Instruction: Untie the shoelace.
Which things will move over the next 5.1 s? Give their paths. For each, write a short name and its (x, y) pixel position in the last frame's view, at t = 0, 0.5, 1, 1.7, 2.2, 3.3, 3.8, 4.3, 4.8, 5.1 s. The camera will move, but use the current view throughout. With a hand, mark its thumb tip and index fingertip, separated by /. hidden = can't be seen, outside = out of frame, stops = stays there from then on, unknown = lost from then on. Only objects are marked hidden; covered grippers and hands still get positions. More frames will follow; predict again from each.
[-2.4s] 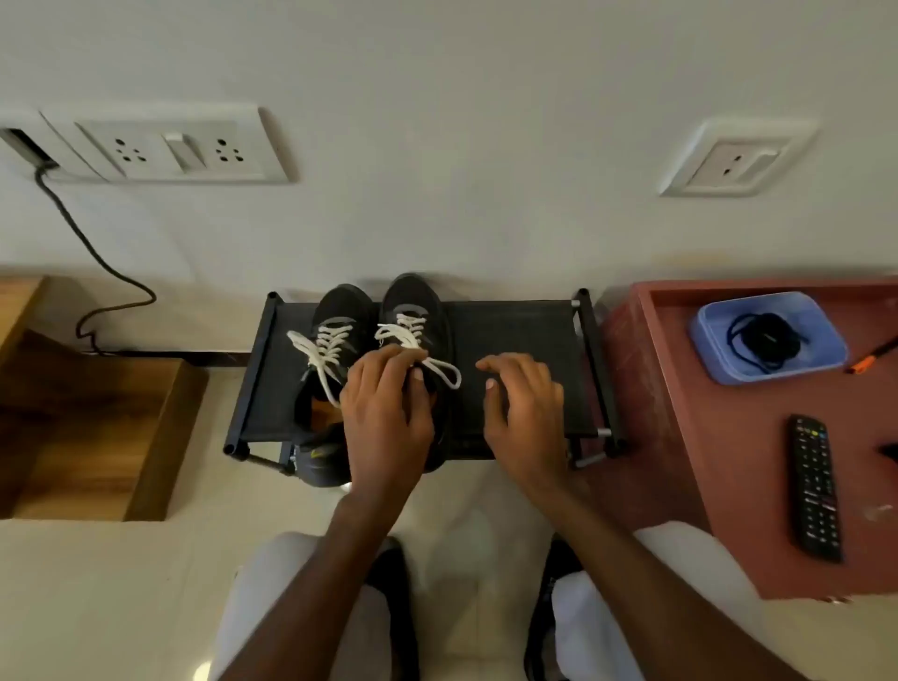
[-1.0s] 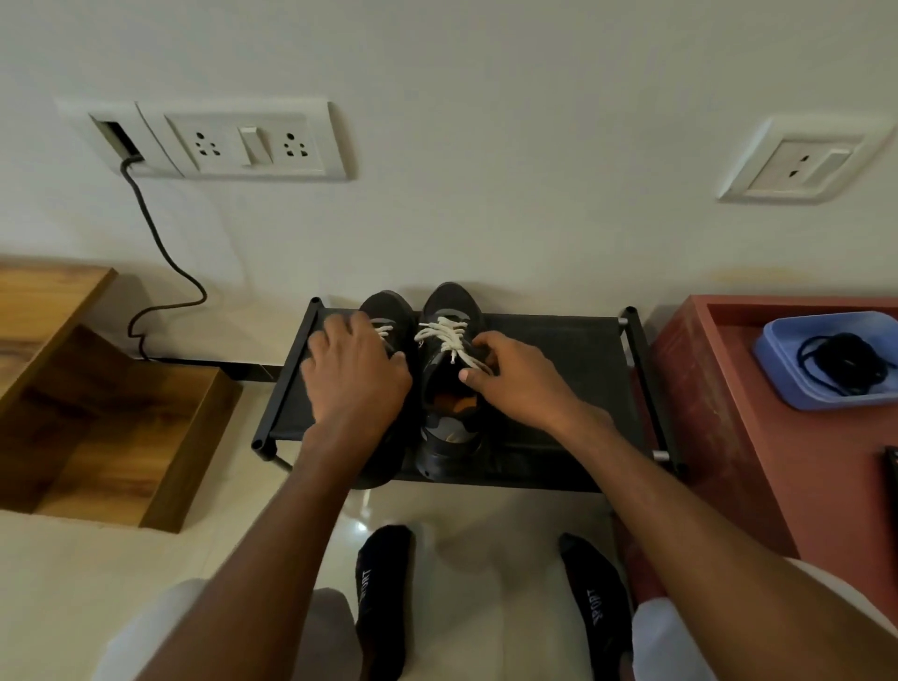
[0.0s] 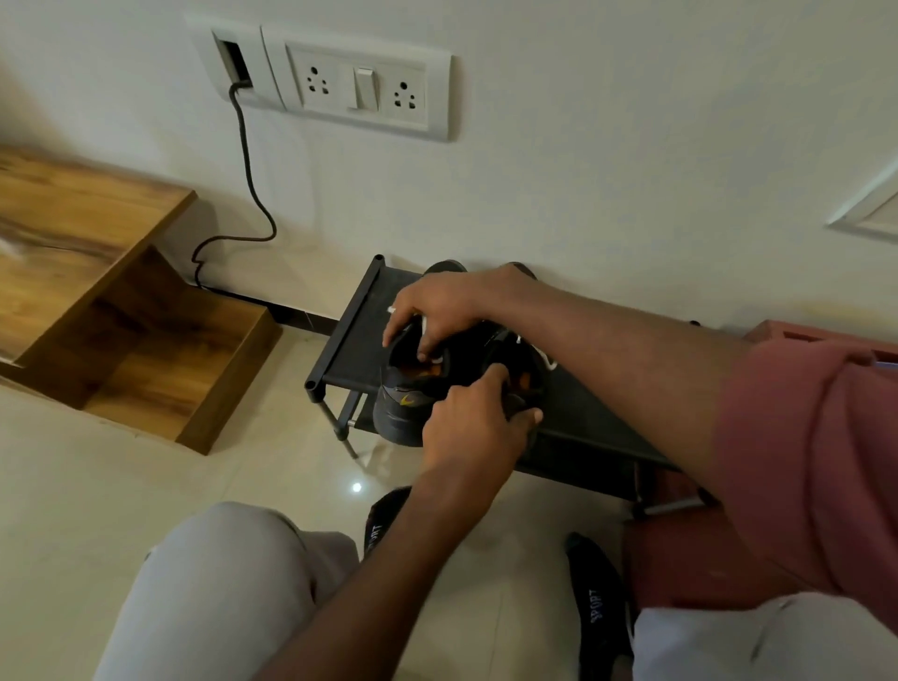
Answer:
black sneaker with white laces: (421, 358) (425, 286) (599, 353) (590, 364) (574, 356) (563, 366) stops
black sneaker with white laces: (508, 362) (535, 349) (524, 390) (525, 352) (520, 342) (554, 325) stops
white shoelace: (663, 359) (663, 359) (663, 359) (663, 359) (663, 359) (634, 336) (660, 318) (655, 325) (671, 320) (649, 331)
left hand: (537, 408)/(512, 384) (455, 402)/(463, 367) (458, 236)/(487, 257) (502, 307)/(488, 259) (537, 388)/(459, 305) (593, 290)/(567, 312) (553, 256)/(567, 272) (580, 326)/(572, 277) (572, 321)/(569, 306) (574, 318)/(575, 306)
right hand: (421, 359)/(384, 345) (454, 248)/(429, 250) (612, 295)/(631, 297) (588, 306)/(619, 306) (556, 357)/(602, 328) (588, 336)/(584, 331) (603, 323)/(591, 323) (617, 300)/(605, 304) (740, 233)/(752, 231) (606, 323)/(612, 318)

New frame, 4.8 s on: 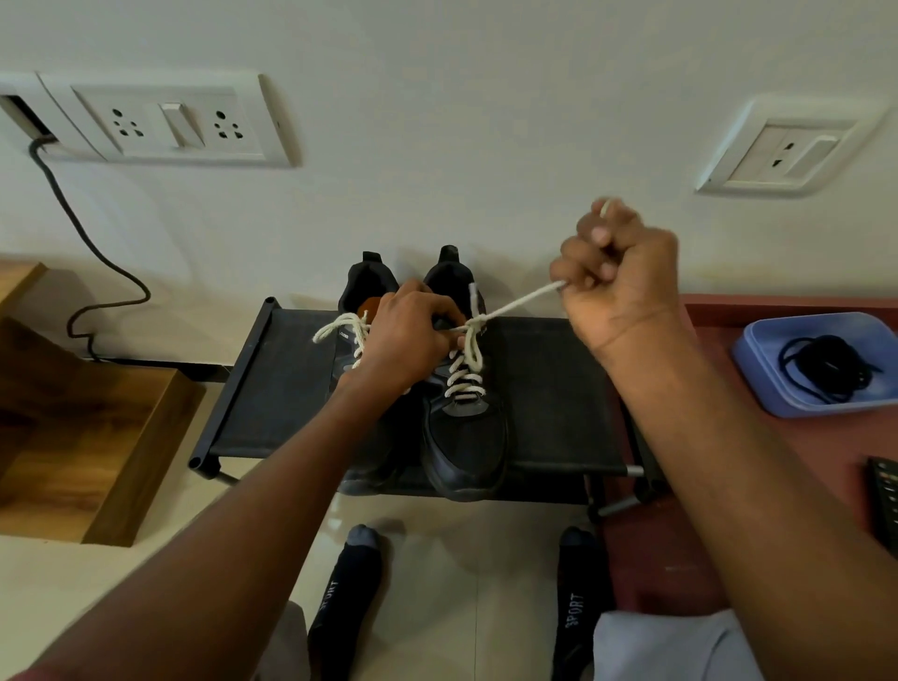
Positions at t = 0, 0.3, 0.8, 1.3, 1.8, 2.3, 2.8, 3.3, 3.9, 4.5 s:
white shoelace: (470, 348) (469, 359) (447, 351) (446, 368) (449, 373) (439, 371) (446, 368) (451, 376) (450, 376) (438, 365)
left hand: (467, 334)/(462, 318) (467, 330)/(465, 318) (408, 235)/(410, 248) (374, 307)/(341, 284) (451, 374)/(447, 307) (459, 336)/(454, 324) (440, 316)/(444, 321) (474, 321)/(467, 328) (449, 305)/(454, 314) (424, 258)/(422, 272)
right hand: (597, 217)/(602, 213) (493, 332)/(501, 325) (488, 328)/(477, 299) (476, 303)/(474, 282) (465, 367)/(455, 316) (513, 321)/(504, 315) (471, 367)/(465, 317) (462, 386)/(477, 325) stops

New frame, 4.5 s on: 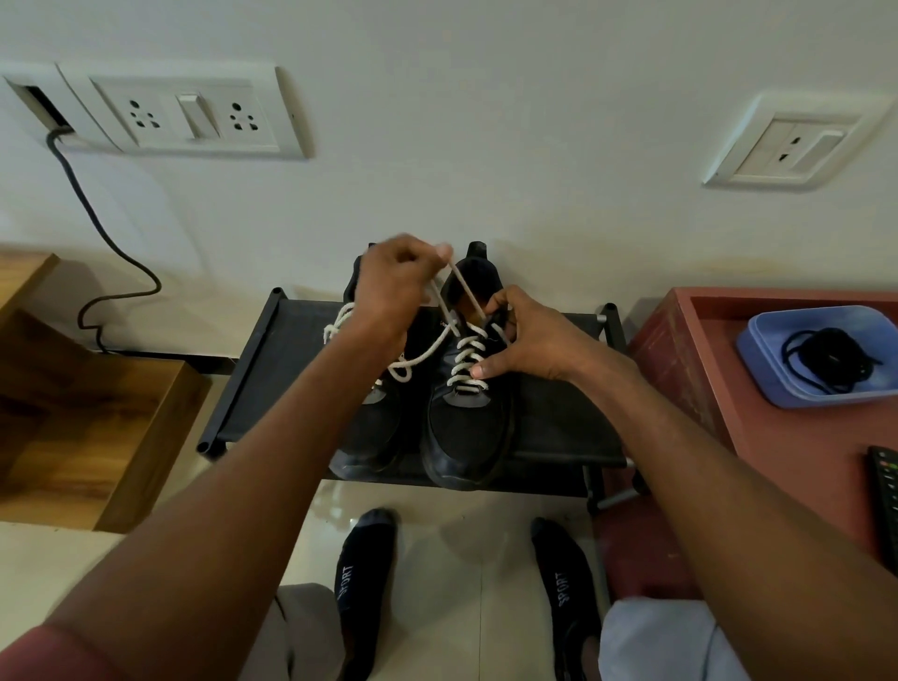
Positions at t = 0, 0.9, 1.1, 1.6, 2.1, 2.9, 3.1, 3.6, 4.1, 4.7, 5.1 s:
white shoelace: (464, 344) (458, 347) (462, 354) (475, 352) (475, 346) (469, 357) (473, 351) (480, 366) (471, 367) (468, 363) (474, 358)
left hand: (436, 249)/(434, 262) (384, 230)/(384, 246) (384, 313)/(374, 296) (478, 373)/(459, 301) (474, 376)/(457, 296) (477, 376)/(456, 294) (474, 375)/(455, 297) (482, 361)/(479, 329) (480, 349)/(476, 333) (480, 333)/(475, 324) (462, 310)/(463, 319)
right hand: (473, 374)/(484, 315) (475, 376)/(484, 321) (464, 330)/(468, 317) (504, 310)/(493, 313) (510, 272)/(505, 274) (465, 326)/(457, 322) (529, 258)/(514, 263) (510, 348)/(490, 300) (469, 384)/(485, 322) (471, 383)/(483, 316) (481, 383)/(484, 313)

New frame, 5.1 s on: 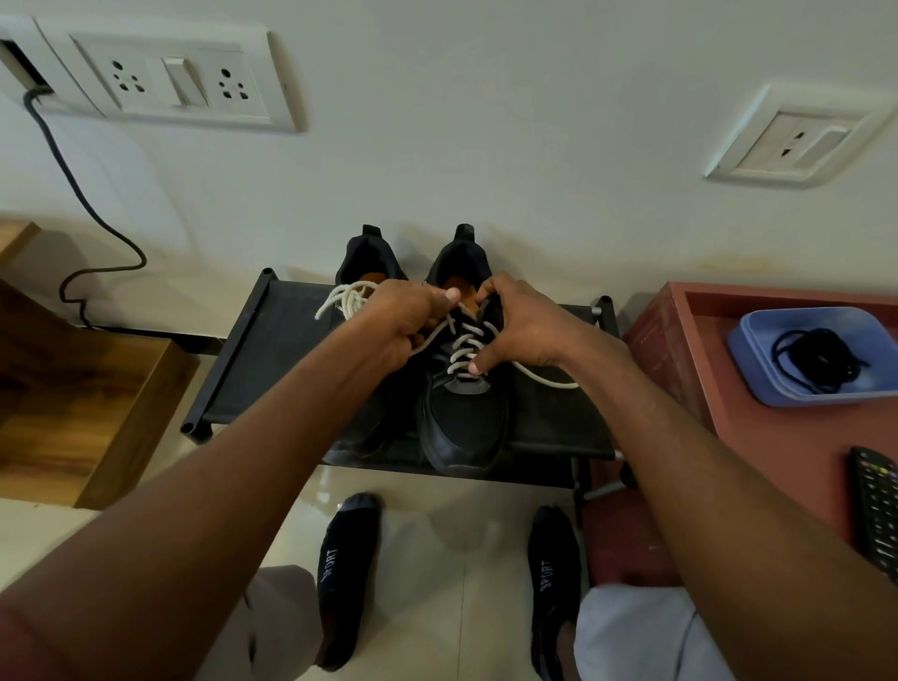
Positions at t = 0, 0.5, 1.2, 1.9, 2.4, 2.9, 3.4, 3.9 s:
left hand: (454, 297)/(454, 306) (464, 312)/(472, 309) (461, 289)/(453, 281) (451, 282)/(449, 279) (395, 241)/(407, 246) (464, 318)/(466, 312) (424, 282)/(429, 295) (381, 300)/(377, 293)
right hand: (470, 371)/(477, 300) (469, 370)/(476, 301) (469, 369)/(478, 302) (466, 370)/(477, 304) (469, 371)/(481, 306) (468, 371)/(479, 306) (474, 371)/(482, 312) (453, 317)/(453, 317)

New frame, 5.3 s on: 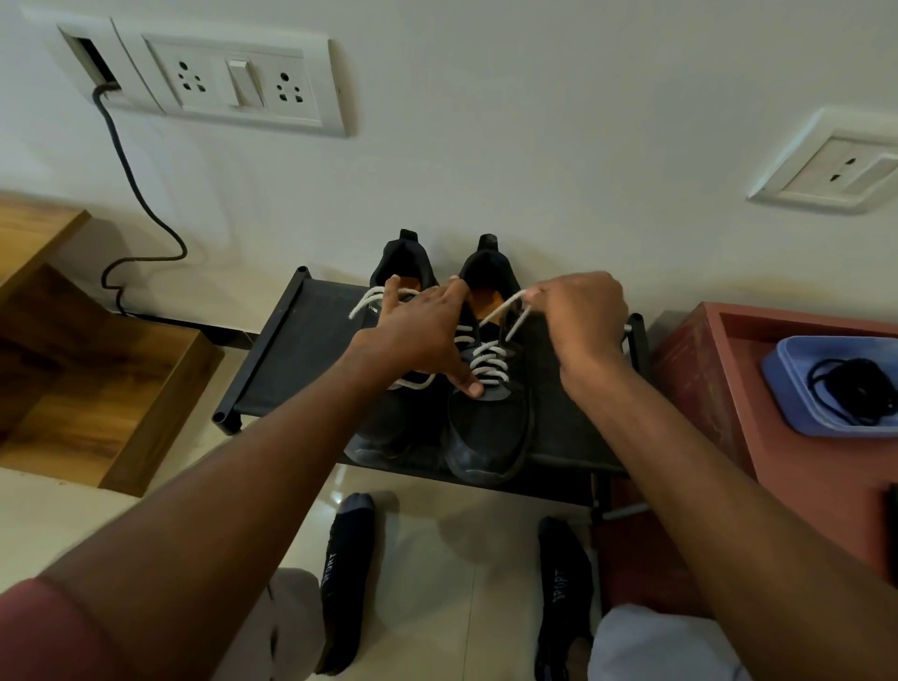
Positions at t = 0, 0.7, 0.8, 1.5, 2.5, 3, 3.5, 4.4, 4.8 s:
left hand: (484, 388)/(468, 305) (482, 389)/(461, 288) (483, 390)/(460, 289) (482, 391)/(461, 289) (499, 345)/(497, 339) (501, 346)/(490, 335) (516, 333)/(503, 326) (484, 329)/(472, 336) (493, 286)/(475, 308)
right hand: (527, 290)/(522, 288) (519, 283)/(524, 260) (498, 320)/(495, 290) (494, 323)/(486, 296) (506, 388)/(497, 301) (491, 410)/(507, 308) (490, 411)/(503, 315) (482, 413)/(493, 311) (486, 412)/(500, 310)

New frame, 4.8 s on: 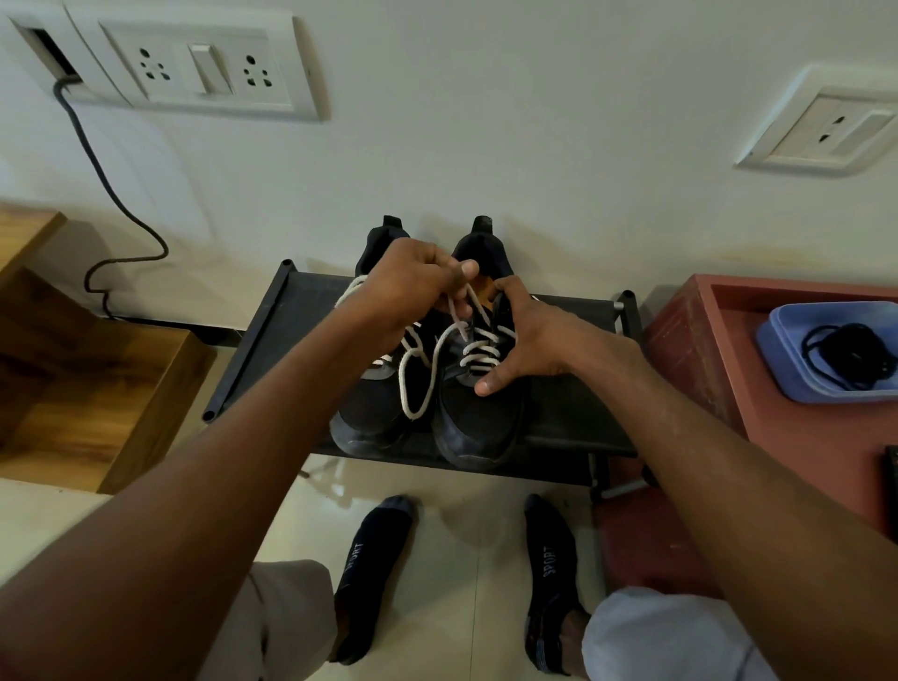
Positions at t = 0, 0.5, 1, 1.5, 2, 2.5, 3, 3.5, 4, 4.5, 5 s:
left hand: (477, 268)/(460, 291) (460, 234)/(448, 254) (475, 315)/(470, 304) (452, 223)/(451, 248) (459, 240)/(437, 250) (462, 262)/(460, 285) (428, 312)/(400, 261) (469, 386)/(466, 284) (471, 386)/(454, 274) stops
right hand: (477, 397)/(488, 293) (474, 401)/(484, 299) (471, 401)/(482, 297) (481, 397)/(495, 299) (481, 397)/(495, 298) (482, 398)/(498, 297) (471, 335)/(475, 306) (484, 318)/(489, 317) (475, 321)/(477, 318) (480, 334)/(475, 320) (498, 306)/(490, 282)

